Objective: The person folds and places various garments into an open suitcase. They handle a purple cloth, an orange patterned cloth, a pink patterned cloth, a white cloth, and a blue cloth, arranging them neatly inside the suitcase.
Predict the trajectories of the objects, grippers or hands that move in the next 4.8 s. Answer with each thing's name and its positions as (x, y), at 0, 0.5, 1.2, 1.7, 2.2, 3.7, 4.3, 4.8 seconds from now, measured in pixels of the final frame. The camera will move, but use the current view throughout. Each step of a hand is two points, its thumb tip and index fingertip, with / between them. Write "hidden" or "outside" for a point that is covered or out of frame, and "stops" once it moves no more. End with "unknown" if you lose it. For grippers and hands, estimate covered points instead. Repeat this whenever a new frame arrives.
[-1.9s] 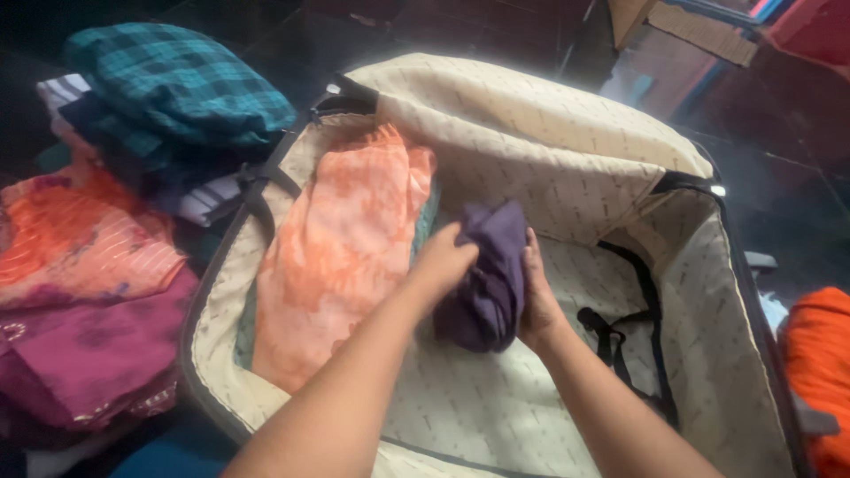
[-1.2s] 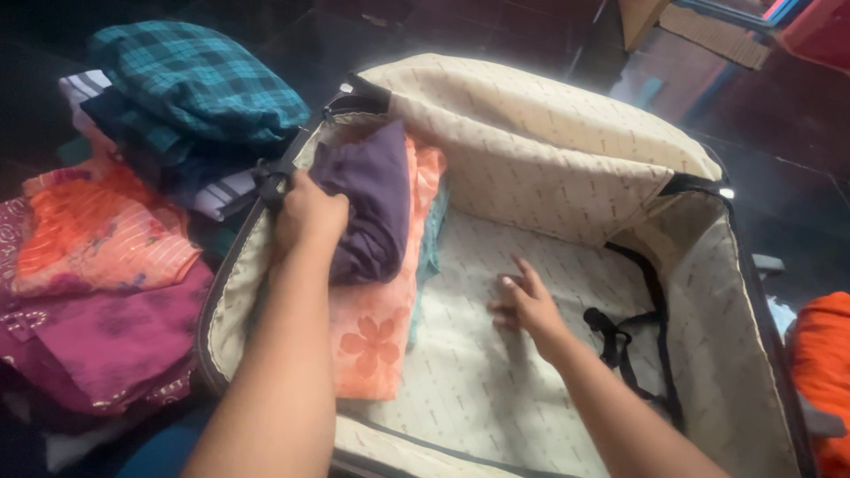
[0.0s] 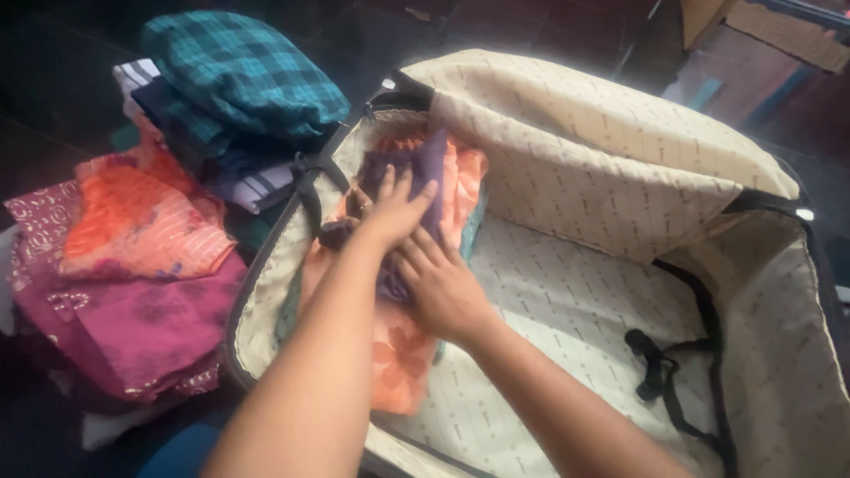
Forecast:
dark purple cloth: (405, 193) (415, 190) (380, 217) stops
orange floral striped cloth: (143, 219) (143, 219) (143, 219) (143, 219) (130, 214) (594, 276) (564, 352) (564, 346)
left hand: (437, 189)/(409, 167) (439, 200)/(407, 166) (418, 167)/(400, 138) (214, 187)/(183, 167) (202, 218)/(180, 221) (585, 349)/(585, 346) (528, 325)/(524, 330) (511, 286)/(514, 306)
right hand: (413, 297)/(394, 246) (372, 333)/(383, 261) (376, 333)/(383, 260) (369, 290)/(362, 247) (283, 220)/(271, 200) (673, 259)/(611, 241) (603, 300)/(623, 296) (577, 288)/(587, 283)

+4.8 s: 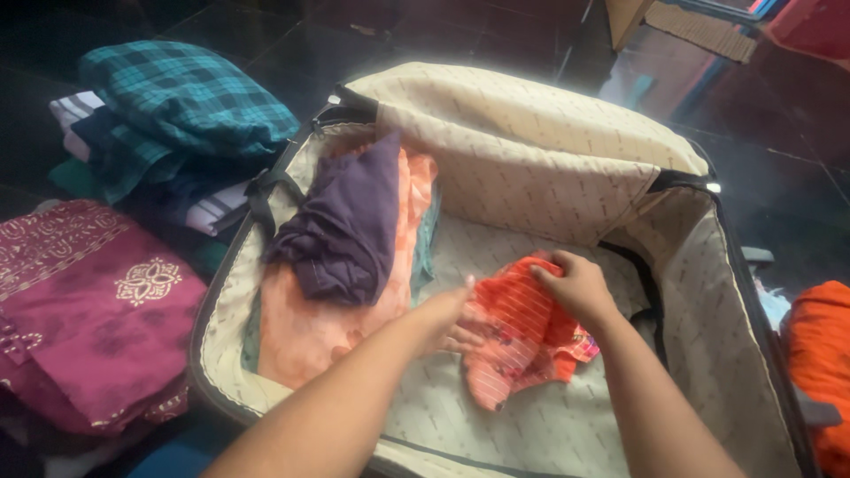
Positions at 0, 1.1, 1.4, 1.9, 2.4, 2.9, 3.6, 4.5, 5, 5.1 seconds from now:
orange floral striped cloth: (525, 327) (520, 323) (520, 322) (515, 323) (514, 335) (486, 304) (484, 311) (485, 287) (493, 297) (500, 299)
left hand: (472, 277)/(478, 297) (456, 280)/(454, 275) (459, 265)/(449, 260) (449, 279)/(454, 255) (453, 286)/(448, 266) (431, 243)/(423, 231) (458, 278)/(465, 271) (482, 292)/(484, 272) (462, 285)/(466, 261) (464, 292)/(462, 263)
right hand: (532, 272)/(542, 267) (572, 307)/(540, 296) (537, 278)/(518, 278) (515, 267)/(501, 265) (481, 290)/(469, 278) (475, 321)/(463, 322) (535, 261)/(499, 281) (490, 253)/(473, 281) (507, 268)/(498, 261) (522, 268)/(513, 263)

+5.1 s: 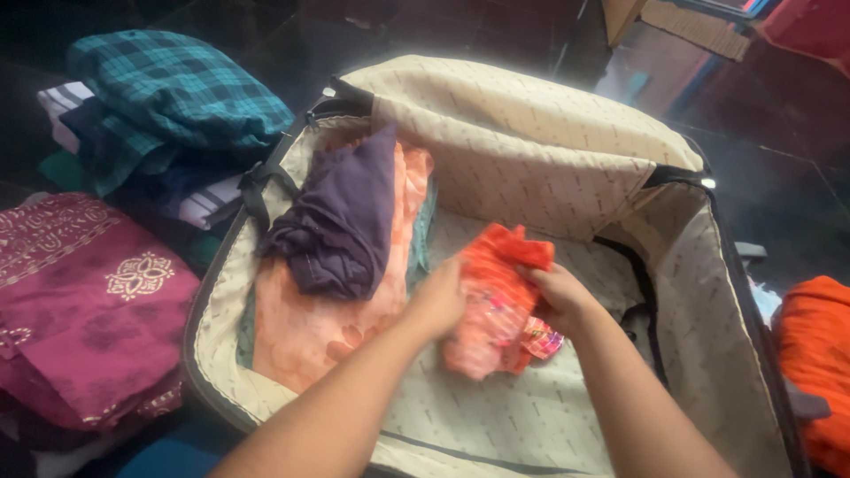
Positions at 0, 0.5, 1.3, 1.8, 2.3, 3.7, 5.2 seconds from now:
orange floral striped cloth: (499, 297) (515, 300) (517, 308) (477, 324) (474, 328) (502, 337) (482, 343)
left hand: (462, 290)/(461, 261) (485, 373)/(486, 322) (477, 346)/(459, 300) (459, 362)/(447, 332) (463, 353)/(436, 290) (473, 347)/(469, 357) (461, 339)/(444, 294)
right hand: (521, 266)/(512, 261) (561, 268)/(562, 258) (469, 316)/(495, 278) (491, 302)/(492, 304) (490, 314)/(487, 304) (508, 295)/(499, 291) (470, 305)/(477, 273)

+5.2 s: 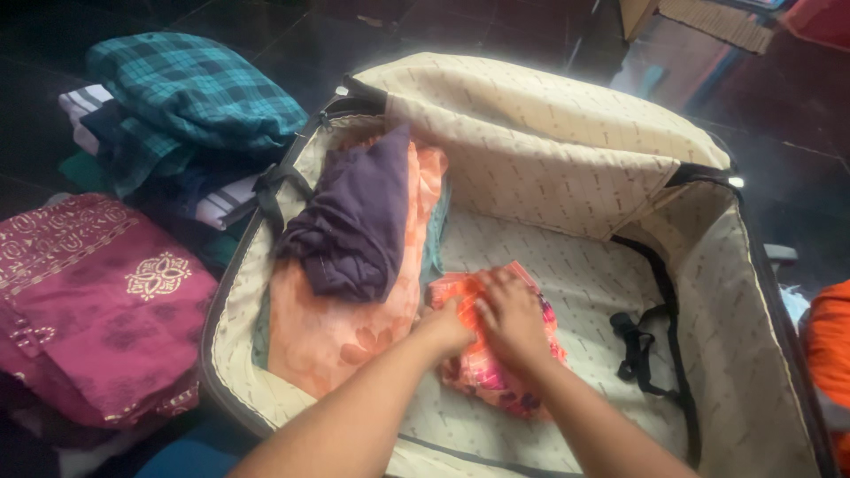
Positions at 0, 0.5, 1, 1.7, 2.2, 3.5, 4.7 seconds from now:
orange floral striped cloth: (491, 341) (489, 340) (491, 304) (373, 246) (374, 224) (379, 223) (380, 205)
left hand: (470, 338)/(452, 292) (472, 320)/(461, 283) (462, 270)/(490, 226) (334, 207)/(348, 157) (337, 199)/(335, 164) (377, 189)/(366, 161) (367, 160)/(372, 139)
right hand: (479, 303)/(486, 271) (498, 300)/(512, 272) (507, 274)/(504, 240) (402, 258)/(423, 199) (391, 220)/(399, 176) (365, 259)/(363, 219) (355, 296)/(342, 268)

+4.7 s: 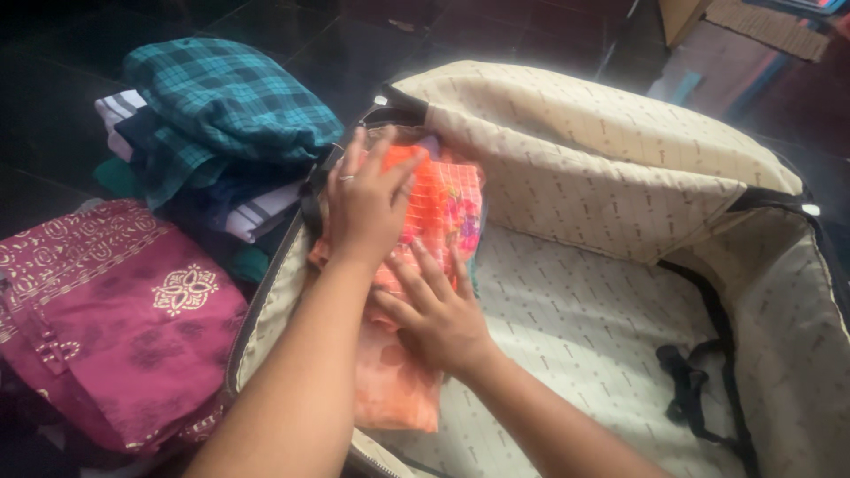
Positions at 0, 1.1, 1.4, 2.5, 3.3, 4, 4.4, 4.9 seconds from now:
orange floral striped cloth: (418, 223) (421, 227) (419, 223) (394, 232) stops
magenta patterned cloth: (120, 319) (120, 319) (120, 319) (120, 319) (105, 311) (122, 291) (107, 146) (555, 241)
left hand: (408, 177)/(413, 154) (427, 214)/(416, 166) (427, 213)/(414, 167) (227, 169)/(199, 150) (211, 239)/(157, 239) (34, 209)/(30, 188) outside (432, 146)/(421, 80)
right hand: (390, 319)/(378, 290) (384, 341)/(379, 288) (385, 336)/(376, 290) (385, 338)/(373, 293) (385, 335)/(373, 291) (384, 337)/(372, 292) (381, 339)/(370, 292) (481, 281)/(479, 233)

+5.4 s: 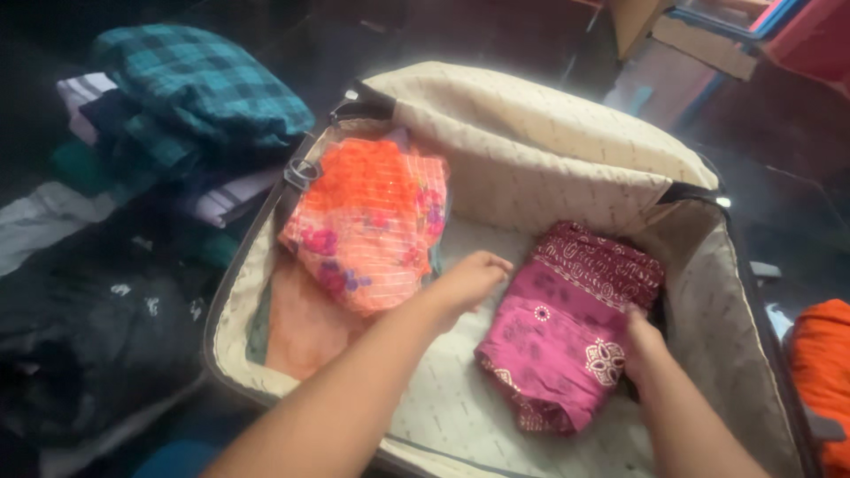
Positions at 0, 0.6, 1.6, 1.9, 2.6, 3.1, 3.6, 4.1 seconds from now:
magenta patterned cloth: (568, 325) (561, 324) (549, 293) (551, 297) (529, 325) (545, 330) (526, 329) (530, 331)
left hand: (501, 281)/(509, 275) (491, 270)/(486, 261) (469, 276)/(485, 217) (479, 283)/(504, 216) (469, 308)/(444, 310) (482, 265)/(469, 237) (479, 294)/(466, 286) (476, 330)/(475, 292)
right hand: (618, 309)/(611, 305) (604, 279)/(617, 238) (582, 312)/(619, 320) (596, 318)/(610, 299) (576, 318)/(596, 309) (474, 304)/(461, 278) (566, 310)/(584, 293) (561, 293)/(578, 247)

